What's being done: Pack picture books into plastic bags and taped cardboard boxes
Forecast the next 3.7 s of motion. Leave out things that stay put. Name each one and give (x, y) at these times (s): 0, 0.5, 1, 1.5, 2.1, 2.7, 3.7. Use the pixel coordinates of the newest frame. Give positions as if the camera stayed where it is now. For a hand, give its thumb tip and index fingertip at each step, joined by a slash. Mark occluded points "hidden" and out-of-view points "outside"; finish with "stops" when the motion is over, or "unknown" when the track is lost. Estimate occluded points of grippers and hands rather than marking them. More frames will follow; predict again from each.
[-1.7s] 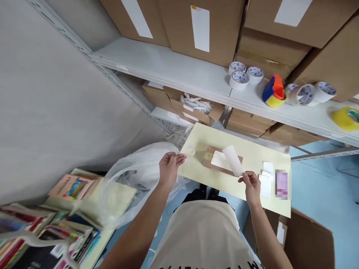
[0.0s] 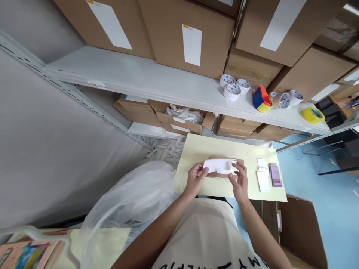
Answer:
white adhesive label: (220, 166) (234, 173) (230, 165) stops
left hand: (209, 167)/(207, 171) (224, 172)/(220, 178) (221, 166)/(215, 163) (219, 167)/(215, 165) (218, 164)/(216, 162) (223, 181)/(229, 168) (215, 174)/(212, 162)
right hand: (229, 173)/(231, 165) (243, 173)/(241, 173) (238, 168)/(236, 166) (236, 168)/(234, 166) (239, 164)/(237, 163) (224, 179)/(226, 166) (240, 180)/(243, 172)

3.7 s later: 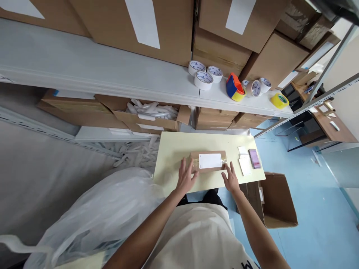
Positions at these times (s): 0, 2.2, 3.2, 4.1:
white adhesive label: (210, 161) (299, 209) hidden hidden
small taped cardboard box: (209, 161) (295, 208) hidden hidden
left hand: (197, 171)/(193, 159) (299, 196)/(293, 191) (209, 225)/(203, 215) outside
right hand: (223, 171)/(225, 163) (300, 220)/(303, 220) (222, 213)/(218, 205) outside

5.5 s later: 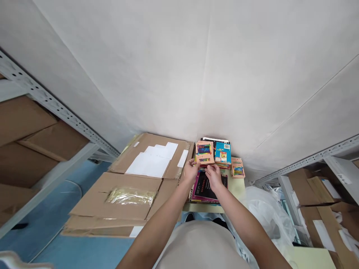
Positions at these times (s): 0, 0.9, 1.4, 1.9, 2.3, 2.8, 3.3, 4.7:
small peach picture book: (205, 152) (221, 182) (275, 220) outside outside outside outside outside
left hand: (202, 161)/(198, 158) (210, 177)/(207, 182) (256, 217)/(247, 218) outside outside outside outside outside
right hand: (208, 166)/(210, 162) (231, 179)/(228, 179) (269, 212)/(260, 207) outside outside outside outside outside

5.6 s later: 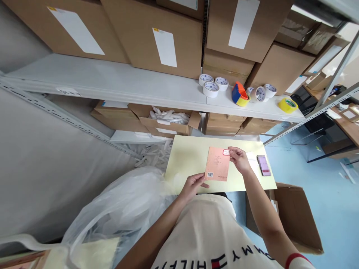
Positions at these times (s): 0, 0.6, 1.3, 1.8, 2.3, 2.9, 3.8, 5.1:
small peach picture book: (218, 164) (215, 164) (222, 160) (227, 163) (208, 157) (185, 158) (183, 153) (181, 148)
left hand: (206, 176)/(210, 173) (206, 173)/(209, 176) (216, 165)/(214, 164) (220, 169)/(217, 163) (198, 165)/(199, 158) (174, 165)/(179, 159) (173, 162)/(177, 157) (239, 94)/(237, 93)
right hand: (230, 151)/(229, 149) (225, 153)/(224, 155) (235, 169)/(233, 156) (239, 168)/(235, 160) (218, 161)/(215, 155) (191, 161)/(191, 158) (188, 160)/(188, 154) unknown

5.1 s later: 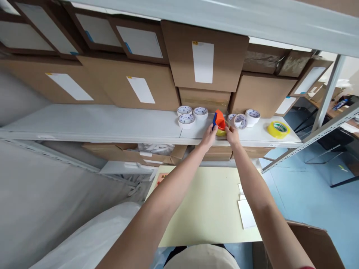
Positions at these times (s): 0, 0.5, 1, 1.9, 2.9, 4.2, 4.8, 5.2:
orange and blue tape dispenser: (219, 123) (223, 144) (227, 197) (229, 197) stops
left hand: (216, 125)/(216, 122) (223, 159)/(214, 148) (226, 208)/(223, 199) (226, 214)/(224, 205) outside outside outside outside

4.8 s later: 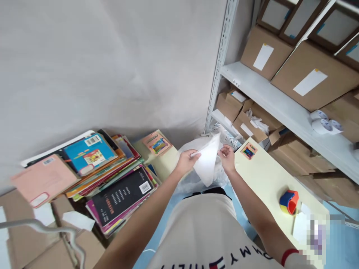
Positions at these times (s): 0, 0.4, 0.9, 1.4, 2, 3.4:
small white plastic bag: (207, 159) (225, 150) (270, 172) (299, 185) (298, 185) (257, 182)
left hand: (202, 154)/(200, 156) (231, 170)/(230, 162) (260, 167)/(254, 168) (284, 179)/(282, 178) (277, 168)/(269, 164) (242, 170)/(242, 164)
right hand: (218, 152)/(223, 147) (227, 163)/(227, 158) (276, 178)/(269, 176) (293, 183)/(290, 180) (313, 191)/(309, 189) (264, 202)/(269, 195)

